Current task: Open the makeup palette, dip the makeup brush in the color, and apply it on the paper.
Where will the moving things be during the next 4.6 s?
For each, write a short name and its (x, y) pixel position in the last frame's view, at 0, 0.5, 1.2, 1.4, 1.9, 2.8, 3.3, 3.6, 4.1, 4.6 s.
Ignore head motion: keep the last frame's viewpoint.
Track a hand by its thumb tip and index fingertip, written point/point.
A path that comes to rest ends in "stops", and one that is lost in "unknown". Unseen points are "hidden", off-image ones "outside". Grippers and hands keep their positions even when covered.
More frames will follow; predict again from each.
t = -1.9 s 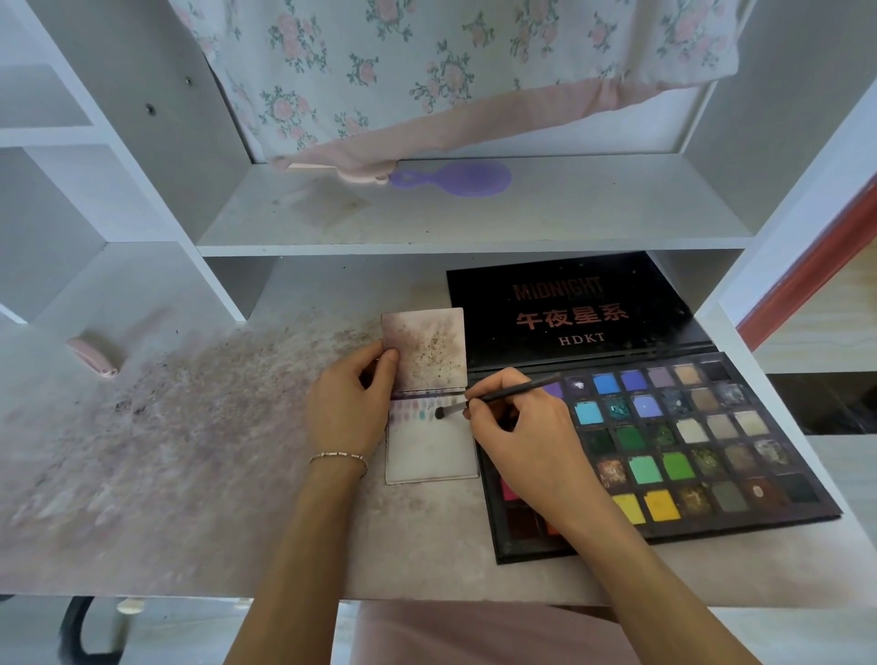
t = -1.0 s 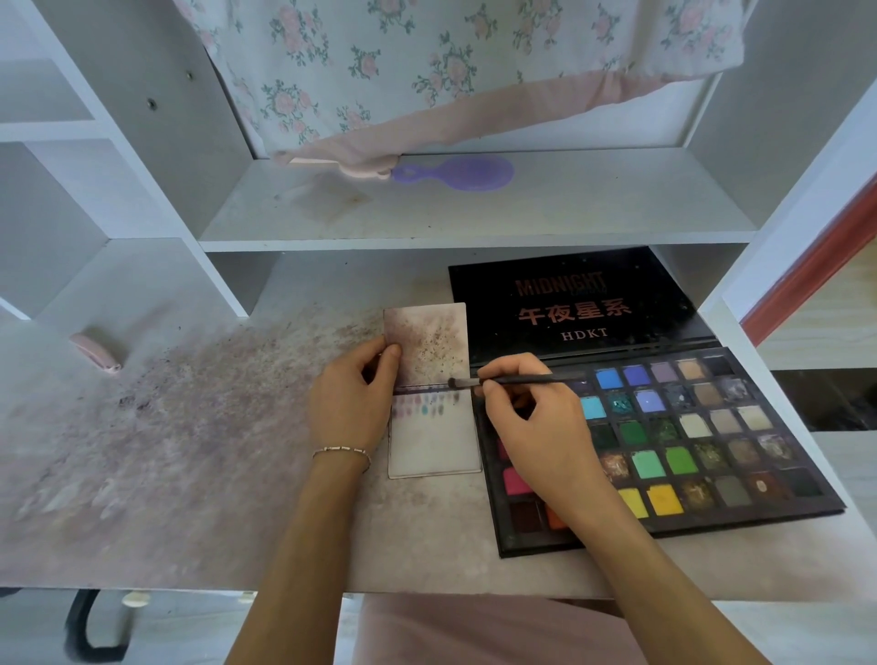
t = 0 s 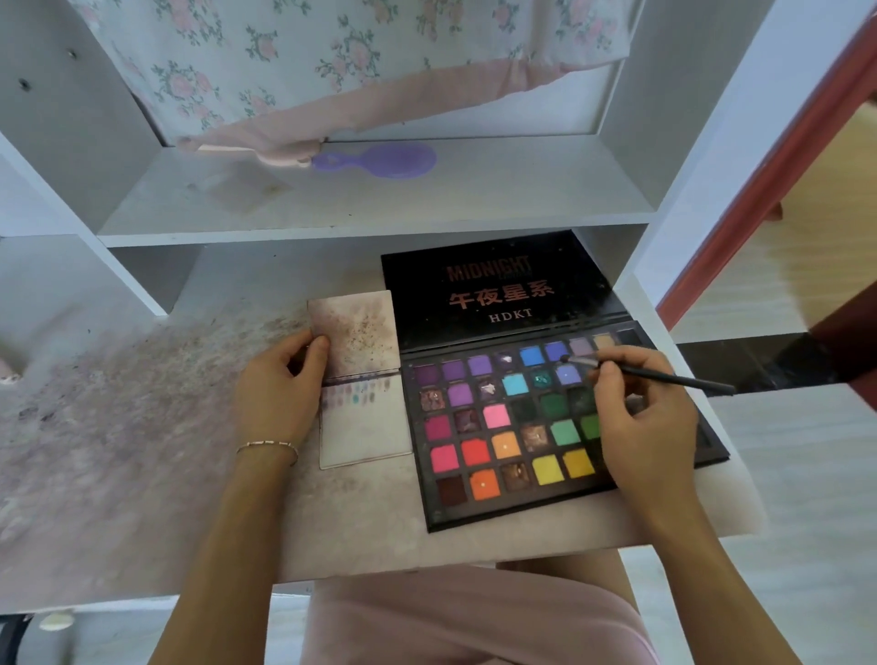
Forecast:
black makeup brush: (650, 374) (685, 376) (681, 378) (678, 378) (610, 384) (434, 369) (433, 370) (433, 368) (456, 359) (604, 396)
left hand: (319, 335)/(316, 321) (318, 336)/(315, 324) (318, 336)/(321, 332) (318, 337)/(322, 332) (317, 337)/(322, 331) (320, 336)/(330, 330) (319, 334)/(326, 324) (319, 335)/(327, 329) (319, 333)/(327, 326) (395, 419)/(346, 375)
right hand: (598, 361)/(596, 359) (646, 363)/(643, 355) (638, 367)/(634, 363) (636, 368)/(633, 366) (558, 378)/(555, 377) (401, 377)/(397, 379) (403, 378)/(398, 381) (402, 376)/(399, 380) (420, 361)/(410, 361) (549, 384)/(548, 382)

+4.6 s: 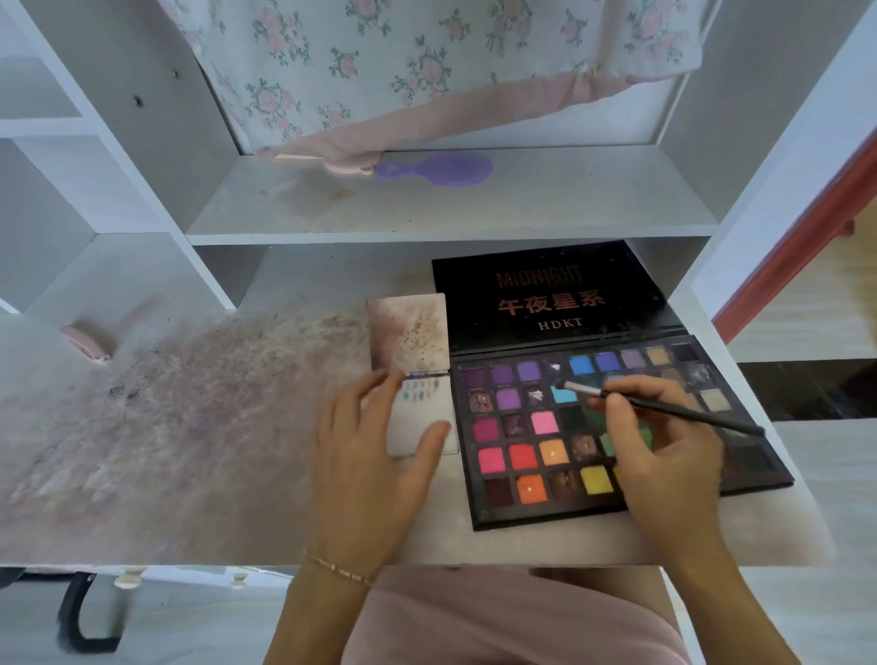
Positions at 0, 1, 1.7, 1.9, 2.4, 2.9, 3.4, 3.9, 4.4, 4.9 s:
black makeup brush: (660, 407) (771, 409) (760, 391) (762, 390) (724, 397) (507, 373) (483, 364) (480, 365) (481, 367) (516, 358)
left hand: (446, 416)/(399, 372) (512, 481)/(432, 425) (511, 479)/(431, 424) (513, 478)/(432, 423) (509, 477)/(431, 428) (427, 457)/(402, 417) (407, 454)/(387, 420) (404, 452)/(387, 419) (405, 458)/(385, 419) (407, 453)/(379, 410)
right hand: (601, 392)/(603, 389) (715, 388)/(713, 382) (724, 375)/(713, 366) (725, 376)/(712, 369) (676, 383)/(671, 373) (473, 373)/(467, 375) (457, 363)/(449, 366) (457, 365)/(446, 369) (457, 366)/(446, 372) (489, 354)/(470, 342)

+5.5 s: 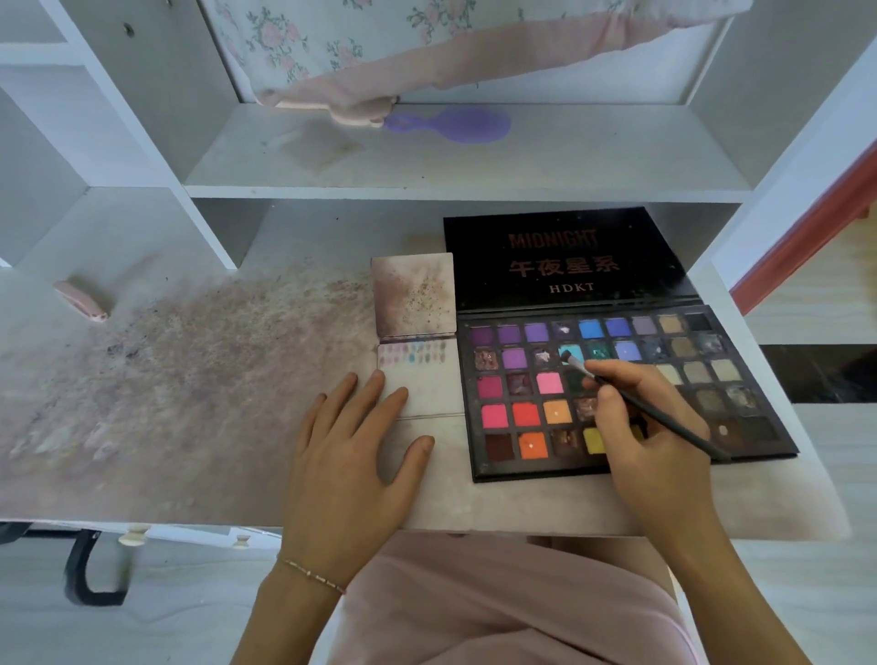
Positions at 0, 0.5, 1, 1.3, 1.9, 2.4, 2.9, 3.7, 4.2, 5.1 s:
black makeup brush: (644, 406) (580, 391) (571, 392) (570, 391) (553, 377) (449, 354) (444, 356) (443, 357) (456, 342) (606, 375)
left hand: (423, 438)/(400, 393) (414, 434)/(404, 403) (414, 434)/(404, 403) (414, 434)/(403, 402) (405, 435)/(394, 401) (389, 438)/(384, 410) stops
right hand: (600, 385)/(578, 364) (529, 380)/(519, 382) (524, 386)/(512, 387) (524, 387)/(511, 390) (503, 376)/(498, 376) (419, 356)/(416, 360) (415, 362)/(411, 362) (415, 363)/(411, 363) (431, 341)/(414, 331) (561, 372)/(546, 375)

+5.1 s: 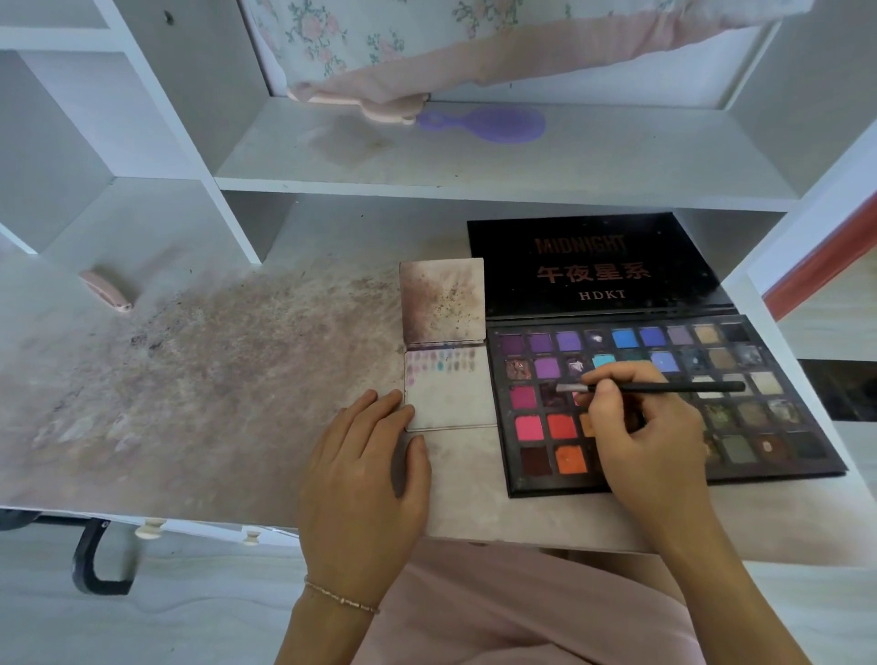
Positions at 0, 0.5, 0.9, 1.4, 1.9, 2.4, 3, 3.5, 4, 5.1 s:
black makeup brush: (647, 387) (634, 388) (651, 384) (544, 377) (486, 361) (482, 363) (481, 363) (483, 360) (549, 361) (690, 410)
right hand: (598, 382)/(583, 384) (585, 385)/(570, 386) (601, 380)/(588, 383) (508, 373)/(500, 377) (454, 361)/(446, 361) (450, 367)/(442, 368) (448, 366)/(441, 369) (450, 360)/(441, 362) (507, 352)/(488, 343) (635, 393)/(635, 399)

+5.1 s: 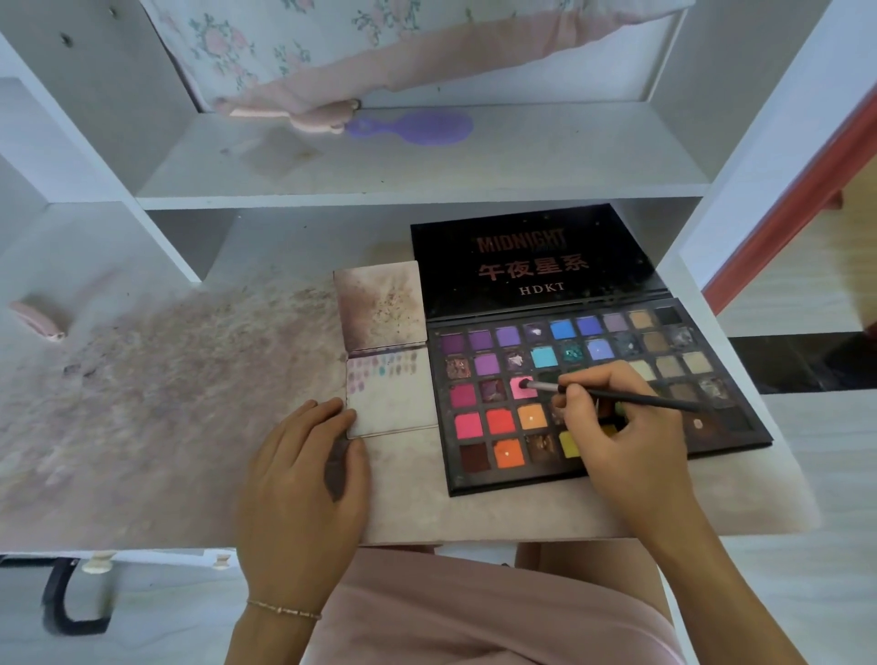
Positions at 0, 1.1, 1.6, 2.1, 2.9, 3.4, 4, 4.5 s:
black makeup brush: (611, 395) (479, 367) (428, 357) (425, 361) (426, 357) (427, 358) (525, 344) (643, 387)
right hand: (563, 383)/(559, 389) (442, 371)/(437, 371) (403, 359)/(395, 356) (401, 360)/(394, 364) (401, 357)/(395, 365) (402, 356)/(394, 365) (489, 345)/(470, 331) (602, 373)/(589, 365)

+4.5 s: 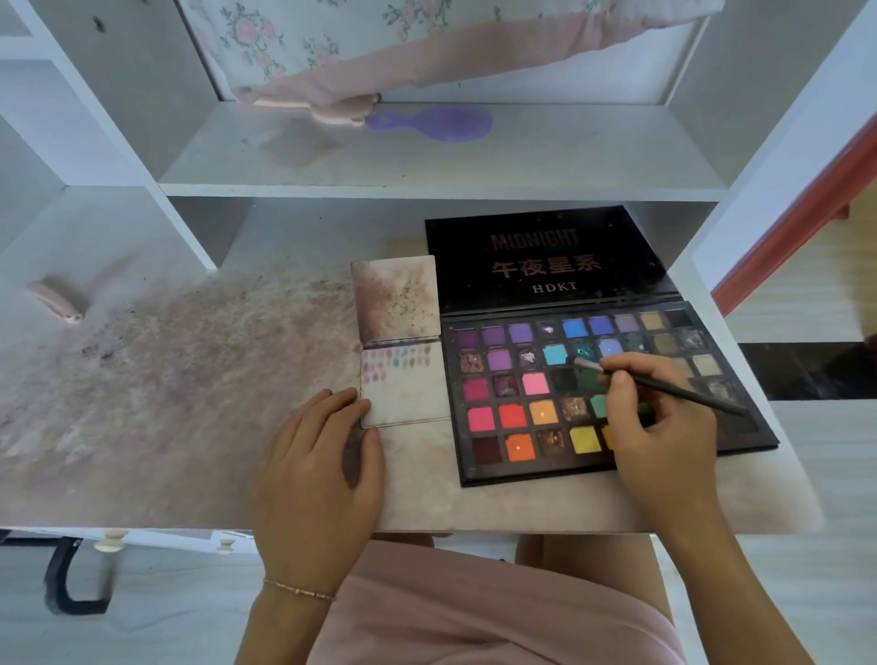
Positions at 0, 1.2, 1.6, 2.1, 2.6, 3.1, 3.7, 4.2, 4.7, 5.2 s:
black makeup brush: (656, 385) (655, 380) (572, 374) (451, 343) (448, 347) (448, 350) (449, 351) (449, 348) (550, 349) (688, 381)
right hand: (616, 371)/(605, 363) (613, 372)/(600, 378) (528, 370)/(524, 366) (425, 342)/(416, 344) (423, 348)/(417, 352) (424, 351)/(416, 356) (424, 350)/(415, 357) (424, 348)/(415, 355) (514, 345)/(495, 338) (635, 361)/(630, 358)

